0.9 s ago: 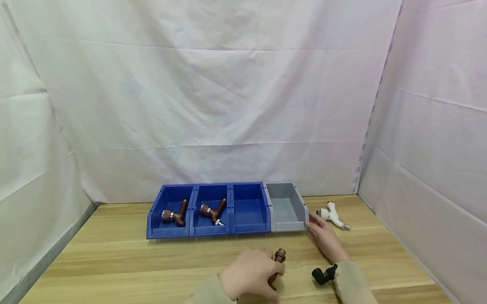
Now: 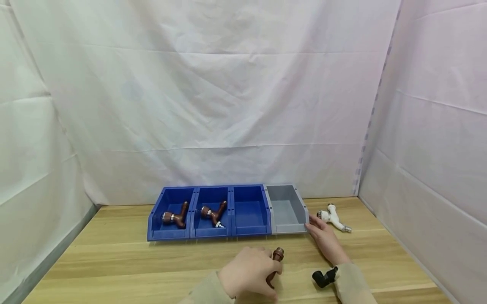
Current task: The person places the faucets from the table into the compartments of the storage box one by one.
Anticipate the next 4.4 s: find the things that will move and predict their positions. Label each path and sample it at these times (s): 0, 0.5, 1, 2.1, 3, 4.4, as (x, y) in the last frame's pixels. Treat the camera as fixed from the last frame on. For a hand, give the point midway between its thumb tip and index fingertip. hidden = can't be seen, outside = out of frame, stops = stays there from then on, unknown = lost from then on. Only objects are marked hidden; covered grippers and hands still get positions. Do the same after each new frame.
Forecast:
brown faucet: (275, 265) (274, 264) (272, 262) (270, 260) (271, 257) (270, 253)
left hand: (279, 292) (278, 290) (275, 288) (274, 284) (276, 280) (276, 276)

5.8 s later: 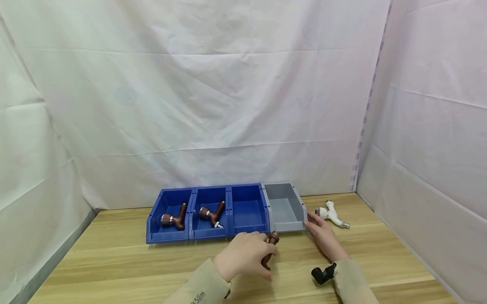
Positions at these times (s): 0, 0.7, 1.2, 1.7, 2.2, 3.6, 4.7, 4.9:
brown faucet: (269, 251) (268, 246) (266, 246) (264, 244) (263, 241) (259, 236) (257, 229) (257, 228)
left hand: (275, 272) (274, 268) (271, 267) (271, 264) (269, 262) (262, 258) (263, 249) (264, 247)

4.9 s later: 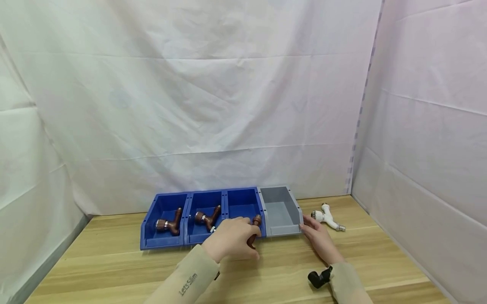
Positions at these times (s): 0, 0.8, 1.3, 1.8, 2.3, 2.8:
left hand: (260, 251) (257, 248) (258, 244) stops

